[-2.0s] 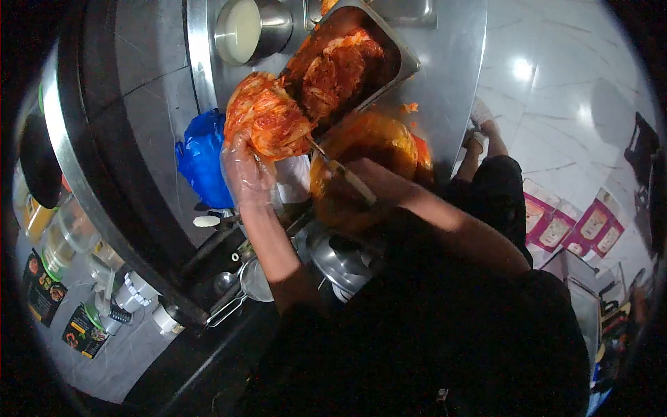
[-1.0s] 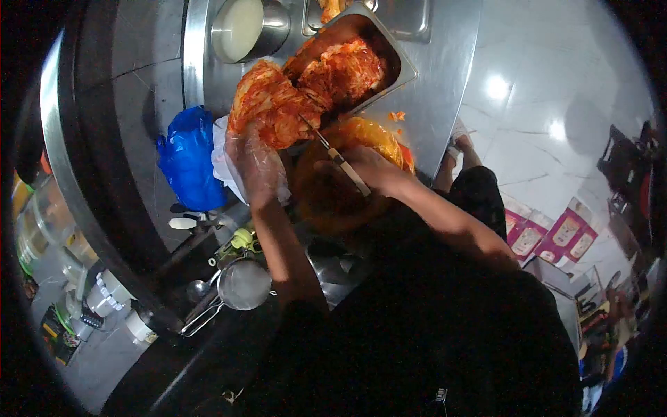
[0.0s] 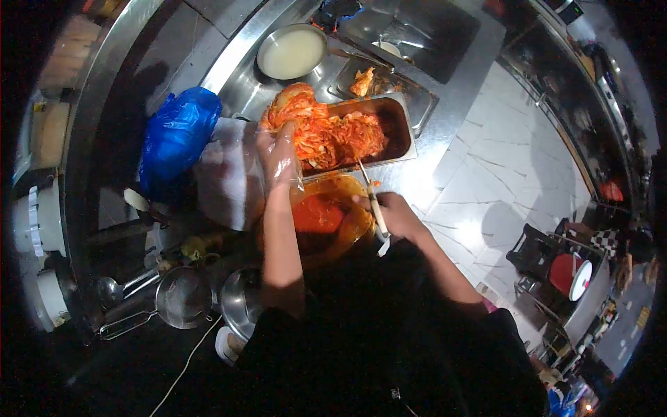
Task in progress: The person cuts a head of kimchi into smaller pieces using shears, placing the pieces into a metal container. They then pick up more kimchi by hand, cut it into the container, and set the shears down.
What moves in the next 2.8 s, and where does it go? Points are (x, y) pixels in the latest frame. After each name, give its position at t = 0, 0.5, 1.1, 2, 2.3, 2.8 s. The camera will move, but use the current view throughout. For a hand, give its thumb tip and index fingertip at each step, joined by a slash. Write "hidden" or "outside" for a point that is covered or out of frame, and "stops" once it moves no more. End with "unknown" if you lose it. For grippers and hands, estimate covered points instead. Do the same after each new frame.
kitchen shears with cream handles: (372, 196) (392, 184) (348, 186) (360, 181) (365, 165) (364, 172)
head of kimchi: (302, 123) (305, 130) (320, 129) (322, 129) (327, 127) (321, 131)
left hand: (292, 120)/(282, 107) (293, 130)/(283, 115) (312, 148)/(297, 121) (311, 145)/(296, 118) (323, 154)/(310, 126) (311, 155)/(301, 129)
right hand: (360, 202)/(375, 214) (380, 191)/(401, 192) (341, 188)/(348, 210) (361, 178)/(362, 210) (361, 164)/(367, 195) (359, 174)/(371, 200)

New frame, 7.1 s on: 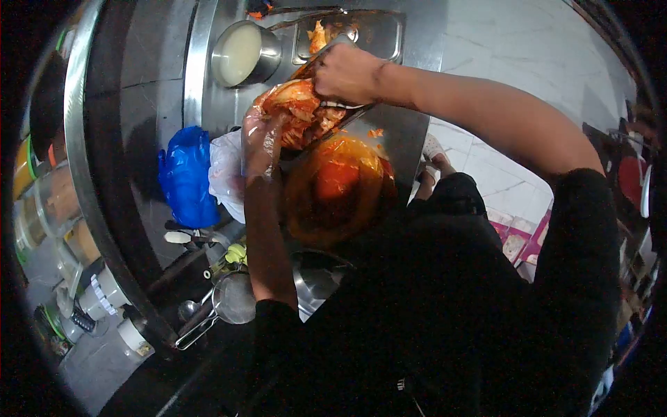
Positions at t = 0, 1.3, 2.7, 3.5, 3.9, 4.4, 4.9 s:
kitchen shears with cream handles: (328, 103) (310, 171) (325, 173) (319, 157) (325, 160) (319, 149) (317, 144)
head of kimchi: (295, 107) (261, 130) (261, 132) (268, 138) (271, 134) stops
left hand: (283, 107)/(281, 94) (231, 127)/(240, 117) (234, 135)/(246, 123) (242, 138)/(258, 130) (241, 136)/(259, 121) (258, 135)/(271, 121) (252, 135)/(269, 120)
right hand: (332, 89)/(336, 84) (318, 197)/(300, 189) (329, 184)/(319, 193) (314, 163)/(308, 167) (321, 171)/(314, 166) (319, 161)/(313, 164) (309, 148)/(315, 162)

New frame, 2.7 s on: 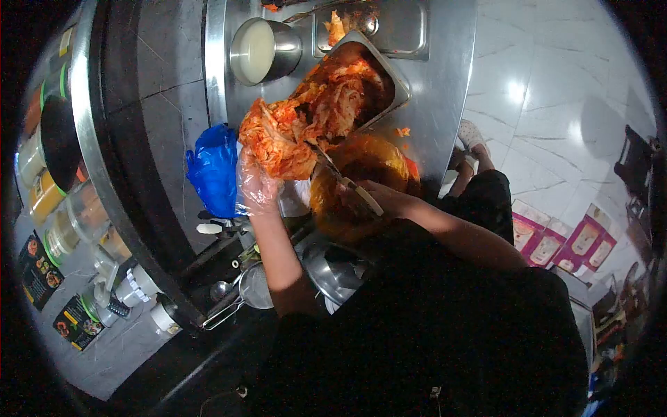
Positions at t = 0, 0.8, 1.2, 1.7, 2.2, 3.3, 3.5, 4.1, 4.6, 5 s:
kitchen shears with cream handles: (343, 179) (333, 166) (340, 168) (336, 155) (329, 154) (347, 161) (351, 163) (338, 169) (349, 170) (355, 174)
head of kimchi: (276, 139) (285, 143) (286, 141) (291, 138) (287, 143) (277, 135) (264, 132) (282, 125) (300, 124) (276, 123)
left hand: (248, 145)/(262, 130) (258, 145)/(275, 135) (256, 144)/(274, 127) (272, 145)/(285, 128) (264, 147)/(281, 129) (258, 147)/(267, 124) (255, 145)/(254, 122) (280, 143)/(265, 133) (288, 150)/(271, 134) (261, 133)/(261, 118)
right hand: (345, 191)/(336, 200) (327, 173)/(323, 176) (336, 180)/(331, 173) (335, 168)/(331, 170) (320, 160)/(329, 172) (349, 173)/(341, 177) (351, 177)/(343, 179) (337, 189)/(340, 196) (334, 176)/(353, 191) (345, 185)/(365, 197)

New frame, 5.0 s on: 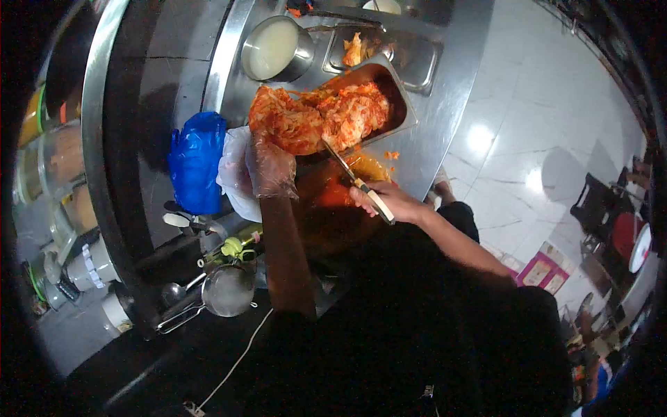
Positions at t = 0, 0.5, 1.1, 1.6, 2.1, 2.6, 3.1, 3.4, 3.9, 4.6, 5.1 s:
kitchen shears with cream handles: (357, 182) (350, 181) (349, 169) (356, 167) (347, 167) (363, 166) (352, 154) (346, 154) (342, 149) (368, 93) (360, 110)
head of kimchi: (287, 120) (299, 128) (298, 141) (307, 136) (309, 142) (302, 136) (304, 131) (304, 133) (299, 134) (299, 129) (302, 123)
left hand: (272, 125)/(271, 111) (279, 136)/(286, 126) (273, 138)/(285, 124) (275, 139)/(288, 127) (275, 148)/(287, 134) (274, 135)/(286, 124) (279, 130)/(289, 120) (282, 136)/(291, 126) (289, 154)/(291, 141) (296, 146)/(281, 126) (301, 141)/(291, 116)
right hand: (350, 190)/(359, 206) (337, 189)/(358, 206) (342, 183)/(364, 194) (348, 185)/(357, 177) (337, 183)/(360, 192) (354, 173)/(371, 192) (345, 161)/(357, 181) (335, 160)/(356, 176) (331, 157)/(352, 177) (392, 91)/(389, 66) (374, 103)/(379, 99)

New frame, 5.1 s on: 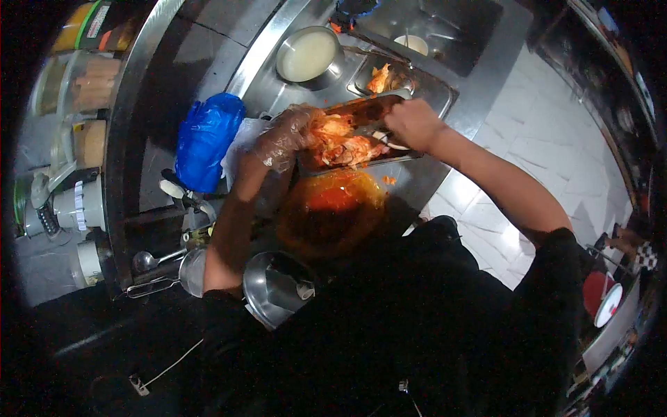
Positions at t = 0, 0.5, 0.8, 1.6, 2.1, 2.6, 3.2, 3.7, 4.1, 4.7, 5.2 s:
kitchen shears with cream handles: (379, 132) (367, 121) (377, 121) (374, 119) (379, 128) (395, 166) (362, 184) (356, 197) (360, 186) stops
head of kimchi: (327, 130) (335, 128) (341, 128) (344, 132) (342, 133) (330, 135) (321, 142) (318, 151) (318, 142) (311, 138) (318, 138)
left hand: (323, 145)/(318, 122) (335, 133)/(329, 116) (338, 131)/(333, 111) (350, 142)/(353, 122) (345, 133)/(350, 115) (323, 120)/(323, 115) (310, 135)/(306, 128) (316, 161)/(301, 151) (316, 158)/(299, 145) (304, 146)/(287, 135) (312, 142)/(299, 132)
right hand: (393, 129)/(398, 128) (393, 117)/(389, 93) (395, 116)/(395, 105) (386, 119)/(396, 115) (391, 133)/(397, 133) (386, 183)/(415, 174) (351, 197)/(368, 190) (344, 211)/(366, 216) (346, 202)/(370, 204) (340, 194)/(359, 193) (343, 194)/(368, 207)

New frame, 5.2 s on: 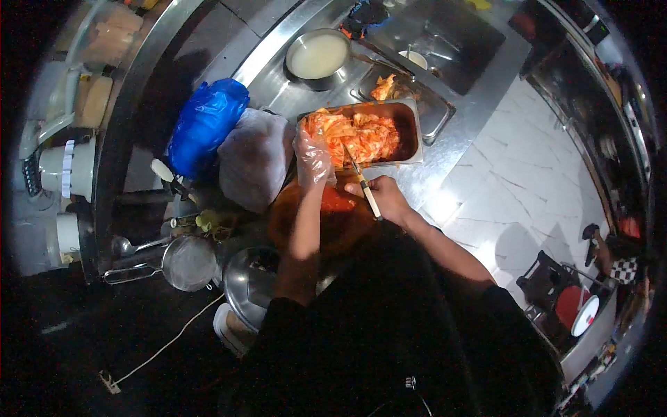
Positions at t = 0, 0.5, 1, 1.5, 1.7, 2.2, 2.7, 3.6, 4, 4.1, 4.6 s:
kitchen shears with cream handles: (362, 180) (372, 203) (361, 187) (360, 182) (362, 181) (369, 181) (368, 176) (367, 173) (370, 174) (368, 175) (362, 169)
head of kimchi: (326, 133) (317, 128) (321, 123) (319, 127) (321, 130) (325, 132) (329, 133) (337, 136) (340, 137) stops
left hand: (321, 137)/(308, 126) (287, 114)/(307, 106) (290, 119)/(303, 106) (295, 125)/(300, 113) (292, 128)/(307, 114) (298, 124)/(316, 114) (313, 117)/(326, 116) unknown
right hand: (349, 189)/(370, 205) (362, 210)/(375, 225) (349, 189)/(357, 212) (349, 189)/(359, 199) (351, 187)/(364, 201) (359, 191)/(373, 202) (360, 187)/(373, 182) (357, 182)/(374, 181) (360, 179)/(372, 184) (356, 180)/(371, 184) (351, 172)/(368, 177)

